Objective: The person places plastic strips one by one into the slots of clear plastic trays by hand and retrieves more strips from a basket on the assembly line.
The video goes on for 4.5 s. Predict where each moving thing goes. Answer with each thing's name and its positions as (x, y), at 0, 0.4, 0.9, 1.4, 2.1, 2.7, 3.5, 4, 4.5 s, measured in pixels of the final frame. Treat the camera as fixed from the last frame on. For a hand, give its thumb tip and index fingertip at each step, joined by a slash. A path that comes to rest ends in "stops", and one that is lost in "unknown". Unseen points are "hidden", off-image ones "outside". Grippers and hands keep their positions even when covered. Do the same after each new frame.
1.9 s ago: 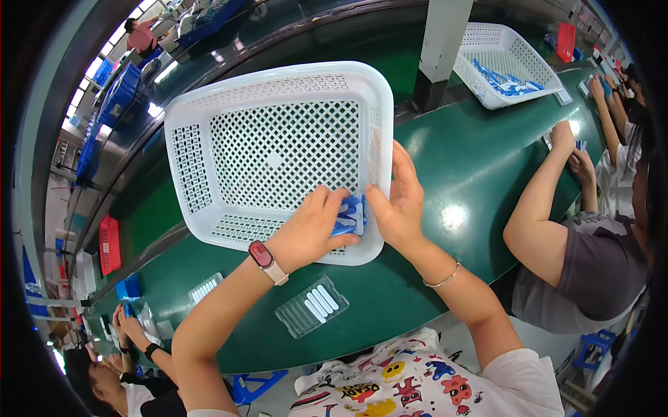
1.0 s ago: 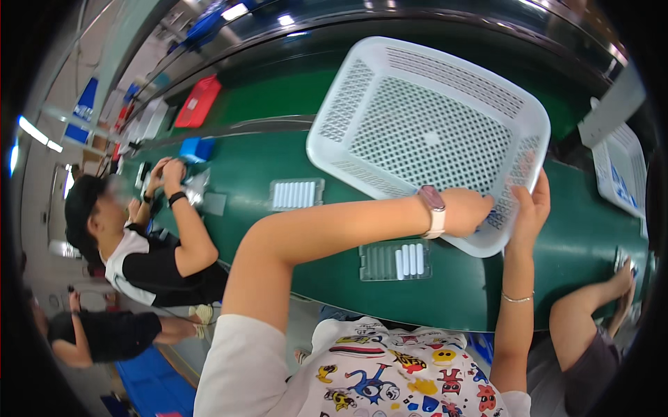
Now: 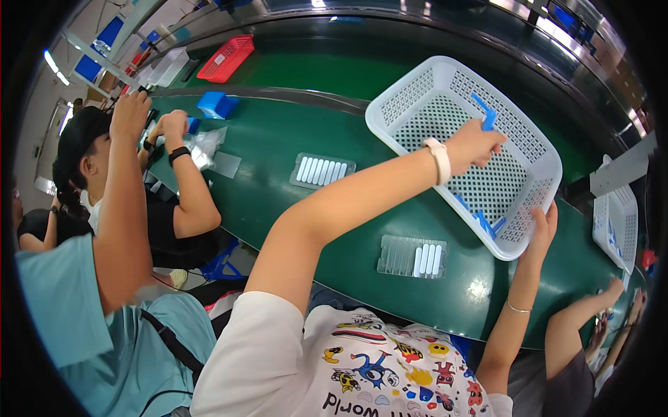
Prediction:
bunch of blue and white strips: (486, 118) (477, 211) (412, 249) (344, 247) (353, 256) (365, 256) (378, 236) (347, 238) (368, 248)
blue and white plastic strip: hidden hidden hidden (423, 243) (420, 252) (402, 266) (414, 256) (419, 258) hidden
left hand: (506, 140)/(502, 146) (492, 231)/(491, 230) (419, 266)/(427, 269) (355, 253)/(356, 257) (357, 260)/(367, 260) (381, 260)/(380, 271) (395, 236)/(394, 251) (358, 240)/(366, 233) (381, 258)/(386, 254)
right hand: (534, 208)/(542, 191) (543, 220)/(563, 197) (406, 245)/(399, 232) (427, 238)/(429, 237) (427, 253)/(432, 250) (412, 272)/(408, 264) (412, 266)/(418, 257) (423, 265)/(423, 253) (418, 252)/(424, 233)

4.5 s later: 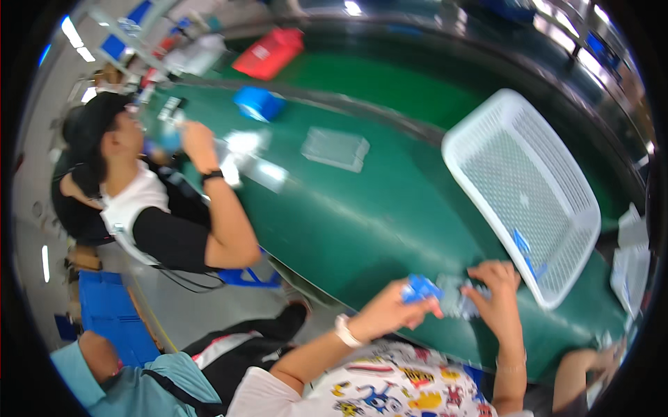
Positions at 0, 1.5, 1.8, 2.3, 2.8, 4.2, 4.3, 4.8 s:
bunch of blue and white strips: (421, 290) (435, 260) (444, 269) (442, 276) (410, 284) (414, 291) stops
blue and white plastic strip: hidden (434, 280) (447, 291) (449, 286) (457, 295) hidden hidden (456, 297)
left hand: (434, 302)/(438, 297) (447, 260)/(452, 270) (455, 272)/(459, 278) (453, 280)/(455, 284) (422, 290)/(429, 278) (430, 299)/(430, 299) (428, 296)/(430, 296) (422, 298)/(427, 296)
right hand: (466, 293)/(474, 275) (459, 285)/(459, 272) (453, 303)/(458, 285) (454, 298)/(453, 283) (463, 293)/(465, 278) (450, 302)/(448, 294) (457, 301)/(459, 295) (450, 292)/(451, 280)

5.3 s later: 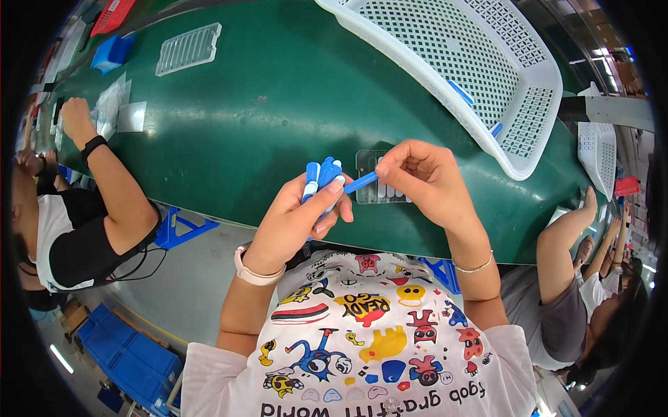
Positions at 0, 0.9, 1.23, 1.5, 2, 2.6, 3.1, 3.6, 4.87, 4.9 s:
bunch of blue and white strips: (323, 182) (331, 180) (345, 173) (325, 174) (316, 186) (279, 189) (222, 177) hidden (388, 177) (387, 177)
clear slotted plastic tray: (395, 177) (395, 177) (395, 177) (395, 177) (397, 177) (398, 175) (277, 148) (220, 114) stops
clear slotted plastic tray: (188, 49) (188, 49) (188, 49) (188, 49) (188, 49) (188, 49) (188, 49) (179, 55) (408, 170) (408, 170)
blue and white plastic strip: (361, 182) (362, 186) (375, 170) (378, 162) (372, 177) (372, 173) hidden hidden hidden hidden
left hand: (336, 180)/(348, 186) (346, 176)/(347, 187) (356, 165)/(368, 174) (329, 172)/(352, 165) (322, 191)/(339, 183) (287, 193)/(298, 179) (227, 175)/(236, 165) (210, 185)/(218, 169) (411, 185)/(411, 185) (418, 184)/(417, 184)
right hand: (381, 172)/(378, 170) (382, 193)/(382, 179) (382, 180)/(377, 164) (381, 169)/(377, 156) (404, 175)/(409, 150) (412, 183)/(414, 145) (287, 175)/(265, 119) (187, 76)/(191, 45) (451, 186)/(455, 181) (457, 190)/(465, 186)

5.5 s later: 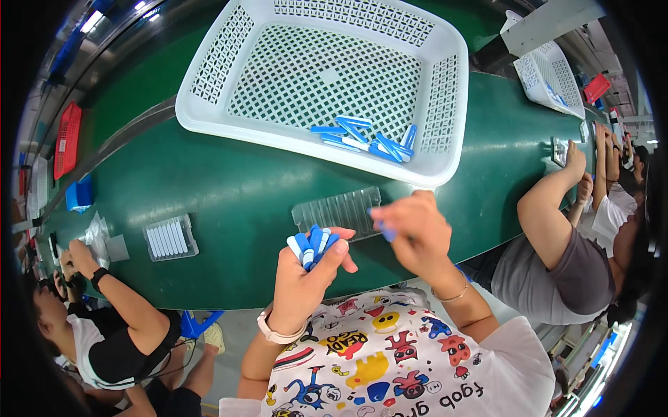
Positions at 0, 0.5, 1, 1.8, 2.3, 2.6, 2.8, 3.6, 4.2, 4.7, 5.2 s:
bunch of blue and white strips: (313, 248) (296, 246) (322, 250) (307, 249) (311, 248) (309, 247) (302, 244) (337, 245) (306, 251) (293, 268) (320, 314)
blue and white plastic strip: (382, 226) (370, 211) stops
blue and white plastic strip: hidden hidden (323, 234) (354, 221) (356, 218) (361, 211) (356, 212) stops
blue and white plastic strip: hidden hidden hidden hidden hidden hidden hidden (356, 230) (356, 238) (351, 216) (352, 214)
blue and white plastic strip: hidden hidden hidden hidden hidden hidden hidden hidden hidden (318, 241) (338, 288)
left hand: (342, 241)/(350, 234) (299, 254)/(315, 227) (327, 260)/(343, 246) (303, 239)/(326, 246) (321, 247)/(326, 252) (318, 244)/(324, 250) (311, 241)/(319, 247) (359, 247)/(360, 251) (326, 245)/(333, 250) (312, 253)/(306, 241) (315, 295)/(321, 288)
right hand: (381, 226)/(382, 221) (375, 215)/(372, 190) (327, 242)/(325, 230) (372, 210)/(367, 205) (372, 243)/(369, 235) (369, 244)/(374, 222) (374, 237)/(380, 209) (373, 231)/(371, 223) (368, 226)/(364, 224) (365, 232)/(361, 223) (361, 253)/(358, 230)

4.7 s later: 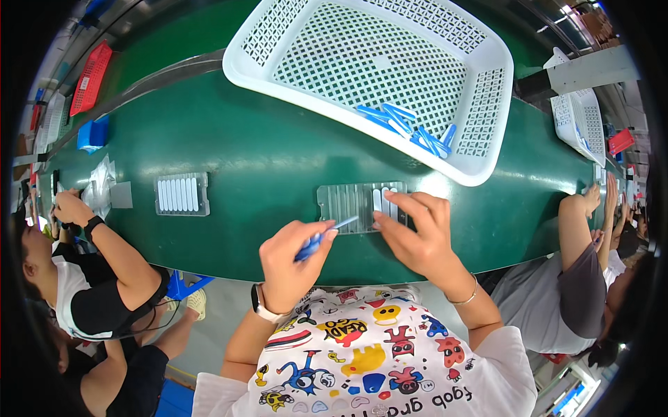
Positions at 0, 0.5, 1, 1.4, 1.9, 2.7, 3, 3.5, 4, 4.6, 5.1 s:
bunch of blue and white strips: (310, 247) (332, 299) (330, 301) (332, 302) (320, 294) (275, 225) (282, 233) (288, 232) (296, 232) (302, 237) (290, 235)
blue and white plastic strip: (340, 224) (354, 275) (372, 220) (370, 208) stops
blue and white plastic strip: hidden hidden hidden hidden hidden (365, 190) (365, 198) (358, 209) stops
blue and white plastic strip: hidden hidden hidden hidden hidden hidden hidden hidden hidden (347, 211) (370, 182)
left hand: (332, 235)/(329, 222) (329, 278)/(341, 272) (330, 281)/(338, 272) (332, 286)/(339, 275) (318, 274)/(321, 262) (296, 218)/(300, 212) (278, 228)/(307, 202) (291, 225)/(303, 202) (300, 224)/(308, 206) (308, 226)/(320, 229) (295, 222)/(311, 224)
right hand: (387, 225)/(387, 215) (381, 245)/(384, 221) (391, 222)/(388, 215) (379, 206)/(377, 198) (371, 204)/(373, 175) (382, 195)/(377, 188) (371, 199)/(368, 188) (382, 192)/(380, 172) (375, 208)/(372, 180) (344, 218)/(344, 216) (387, 194)/(387, 188)

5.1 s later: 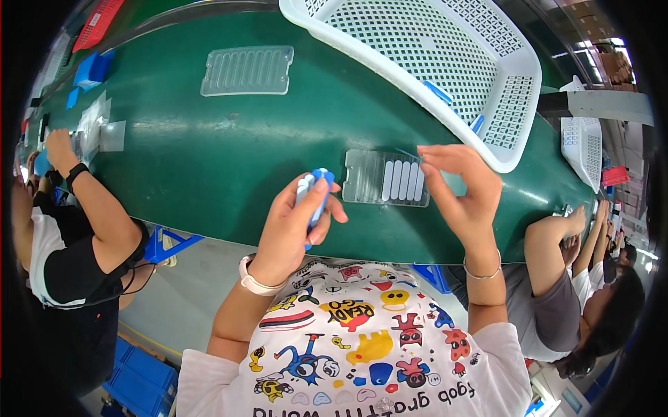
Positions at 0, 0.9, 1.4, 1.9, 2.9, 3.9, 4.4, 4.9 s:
bunch of blue and white strips: (313, 198) (336, 209) (324, 214) (336, 214) (325, 200) (324, 201) (295, 195) hidden
clear slotted plastic tray: (386, 178) (386, 178) (386, 178) (386, 178) (386, 178) (386, 178) (336, 174) (292, 166)
blue and white plastic strip: (420, 182) hidden hidden hidden hidden hidden (369, 177) (330, 164)
blue and white plastic strip: (412, 181) hidden hidden hidden hidden hidden (361, 176) (321, 165)
blue and white plastic strip: (404, 180) (404, 180) (404, 180) (404, 180) (404, 180) (404, 180) (352, 175) (307, 166)
blue and white plastic strip: (396, 180) (396, 180) (396, 180) (396, 180) (396, 180) (396, 180) (343, 174) (298, 165)
blue and white plastic strip: (387, 180) (387, 180) (387, 180) (387, 180) (387, 180) (387, 180) (333, 173) (289, 166)
blue and white plastic strip: (409, 154) (381, 175) (381, 175) (381, 175) (381, 175) (381, 175) (323, 172) (278, 166)
blue and white plastic strip: hidden (374, 196) (373, 175) (372, 173) (372, 173) (372, 173) (312, 168) (264, 167)
blue and white plastic strip: hidden hidden hidden (354, 196) (365, 174) (363, 176) (304, 165) (258, 166)
left hand: (323, 183)/(337, 189) (344, 217)/(357, 203) (328, 218)/(353, 205) (339, 217)/(359, 206) (325, 199)/(346, 199) (322, 202)/(343, 198) (293, 195)/(316, 185) unknown
right hand: (425, 169)/(428, 162) (388, 193)/(388, 181) (385, 202)/(381, 194) (365, 195)/(364, 190) (377, 198)/(377, 190) (374, 222)/(379, 189) (360, 206)/(361, 152) (320, 204)/(302, 171)

